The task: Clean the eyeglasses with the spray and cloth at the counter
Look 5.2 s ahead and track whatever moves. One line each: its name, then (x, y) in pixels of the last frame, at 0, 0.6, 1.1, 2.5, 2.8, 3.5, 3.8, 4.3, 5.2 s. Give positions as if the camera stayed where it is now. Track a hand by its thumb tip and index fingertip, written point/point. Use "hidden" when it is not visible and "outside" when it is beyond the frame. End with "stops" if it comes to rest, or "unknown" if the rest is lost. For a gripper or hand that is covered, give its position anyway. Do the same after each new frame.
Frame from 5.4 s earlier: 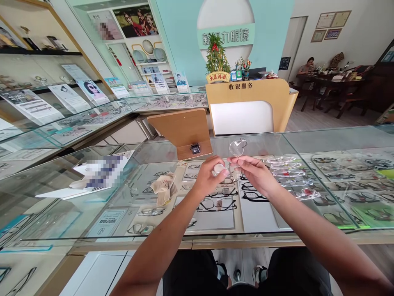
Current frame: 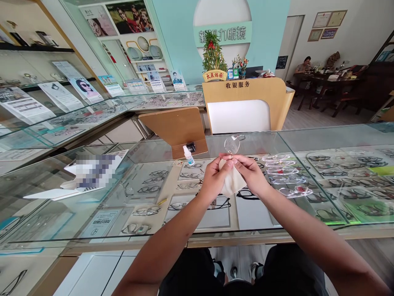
thin metal-frame eyeglasses: (231, 152) (235, 149) (231, 152) (229, 152) (226, 158) (226, 160) (228, 162) stops
beige cleaning cloth: (231, 177) (236, 171) (233, 172) (225, 168) (221, 165) (222, 170) stops
left hand: (232, 160)/(234, 160) (240, 167)/(239, 162) (240, 166)/(238, 162) (220, 153)/(223, 163) (217, 152)/(222, 160) (222, 154)/(226, 161) (230, 165)/(225, 161) (218, 153)/(221, 162) (225, 163)/(228, 162)
right hand: (232, 160)/(224, 157) (239, 152)/(232, 152) (235, 155)/(227, 154) (236, 160)/(234, 160) (230, 167)/(229, 170) (229, 170)/(229, 170) (231, 170)/(231, 171) (228, 173)/(226, 174) (232, 171)/(231, 172)

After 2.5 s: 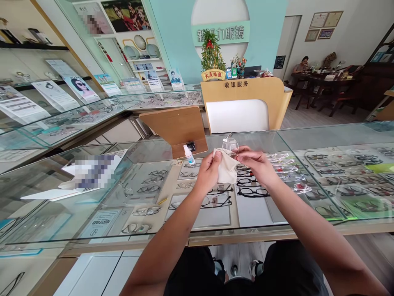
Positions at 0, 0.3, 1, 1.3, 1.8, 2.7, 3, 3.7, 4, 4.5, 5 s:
thin metal-frame eyeglasses: (230, 150) (227, 156) (228, 158) (229, 160) (228, 160) (230, 162) (227, 162) (226, 158) (240, 153) stops
beige cleaning cloth: (226, 166) (222, 163) (223, 168) (222, 170) (222, 169) (223, 169) (223, 171) (212, 164) (174, 156) (162, 170) (152, 190)
left hand: (221, 151)/(224, 162) (219, 150)/(223, 158) (223, 152)/(227, 159) (231, 163)/(226, 159) (219, 151)/(222, 160) (227, 161)/(229, 160) (223, 155)/(223, 163) (200, 144)/(211, 151) (162, 135)/(173, 143) (162, 155)/(157, 162) (166, 176)/(149, 176)
right hand: (237, 158)/(235, 158) (231, 165)/(230, 168) (231, 168)/(230, 168) (232, 167)/(232, 169) (230, 170)/(228, 172) (234, 169)/(233, 170) (228, 174)/(226, 177) (232, 167)/(229, 177) (248, 156)/(246, 166) (248, 155)/(244, 163) (247, 157)/(241, 163)

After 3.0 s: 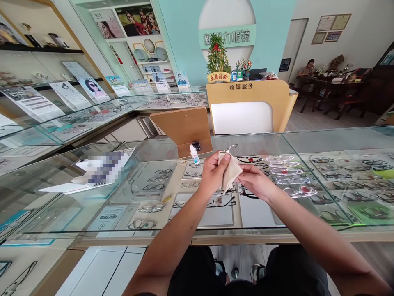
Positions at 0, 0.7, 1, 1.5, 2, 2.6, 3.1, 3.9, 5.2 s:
thin metal-frame eyeglasses: (233, 161) (233, 158) (246, 153) (246, 151) (246, 154) (246, 154) (245, 154) (234, 131) (222, 96)
beige cleaning cloth: (229, 170) (219, 163) (182, 155) (168, 168) (159, 188) (142, 191) (131, 196) (120, 187) (120, 187)
left hand: (229, 154)/(229, 163) (208, 143)/(217, 151) (172, 134)/(181, 142) (169, 153)/(165, 161) (173, 174)/(157, 173) (162, 180)/(145, 183) (156, 166)/(130, 171) (242, 148)/(235, 112) (208, 113)/(172, 79)
right hand: (234, 173)/(232, 176) (239, 166)/(235, 176) (254, 156)/(252, 166) (255, 155)/(250, 163) (253, 157)/(247, 163) (253, 158)/(246, 164) (252, 157)/(247, 165) (253, 131)/(260, 150) (247, 118)/(265, 89)

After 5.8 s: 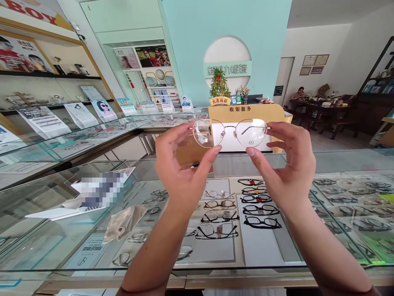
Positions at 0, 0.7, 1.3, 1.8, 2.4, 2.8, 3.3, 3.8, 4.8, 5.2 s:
thin metal-frame eyeglasses: (230, 133) (226, 135) (231, 133) (227, 134) (231, 135) (234, 136) (238, 139) (234, 138) (238, 139) (232, 140)
left hand: (219, 147)/(193, 124) (220, 148)/(194, 129) (221, 148)/(196, 124) (221, 150)/(192, 128) (224, 150)/(195, 128) (224, 149)/(199, 127) (230, 153)/(202, 134) (227, 153)/(199, 134) (229, 152)/(206, 132) (223, 152)/(203, 131)
right hand: (250, 151)/(267, 126) (247, 151)/(259, 125) (248, 151)/(263, 126) (247, 152)/(257, 123) (274, 139)/(266, 127) (273, 139)/(269, 135) (274, 133)/(267, 135) (276, 137)/(269, 132) (277, 134)/(269, 132) (268, 136)/(262, 133)

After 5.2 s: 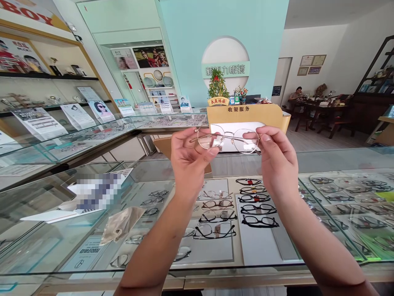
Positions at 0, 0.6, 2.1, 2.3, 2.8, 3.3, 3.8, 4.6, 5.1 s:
thin metal-frame eyeglasses: (228, 140) (237, 147) (217, 186) (216, 187) (218, 183) stops
clear purple-tinted eyeglasses: hidden hidden (312, 241) (312, 241) (312, 241) (312, 241) (312, 241) (306, 226) outside
shallow white drawer: hidden hidden outside outside (264, 293) (256, 289) outside stops
left hand: (219, 152)/(198, 132) (219, 141)/(224, 145) outside outside (226, 279)/(224, 282) (226, 293)/outside outside outside/(233, 271) outside/(238, 283)
right hand: (262, 136)/(257, 133) (237, 155)/(234, 150) (221, 193)/(222, 186) (221, 192)/(222, 189) (262, 199)/(261, 202) (312, 215)/(306, 211) (304, 210)/(297, 209) (314, 218)/(301, 214) outside

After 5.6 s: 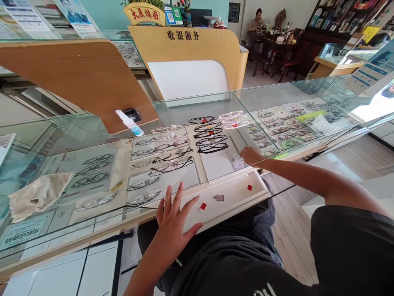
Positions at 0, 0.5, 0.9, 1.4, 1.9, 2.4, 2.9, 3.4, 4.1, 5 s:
clear pink-tinted eyeglasses: (235, 125) (235, 125) (235, 125) (235, 125) (235, 125) (235, 125) (235, 125) (235, 125) (233, 124) (236, 135)
right hand: (243, 161)/(242, 160) (243, 158)/(242, 157) (246, 161)/(246, 162) (247, 161)/(246, 162) (246, 161)/(248, 163) (245, 161)/(246, 162) (243, 160)/(239, 158) (237, 192)/(243, 190) (237, 125)/(234, 121) (246, 133)/(236, 134)

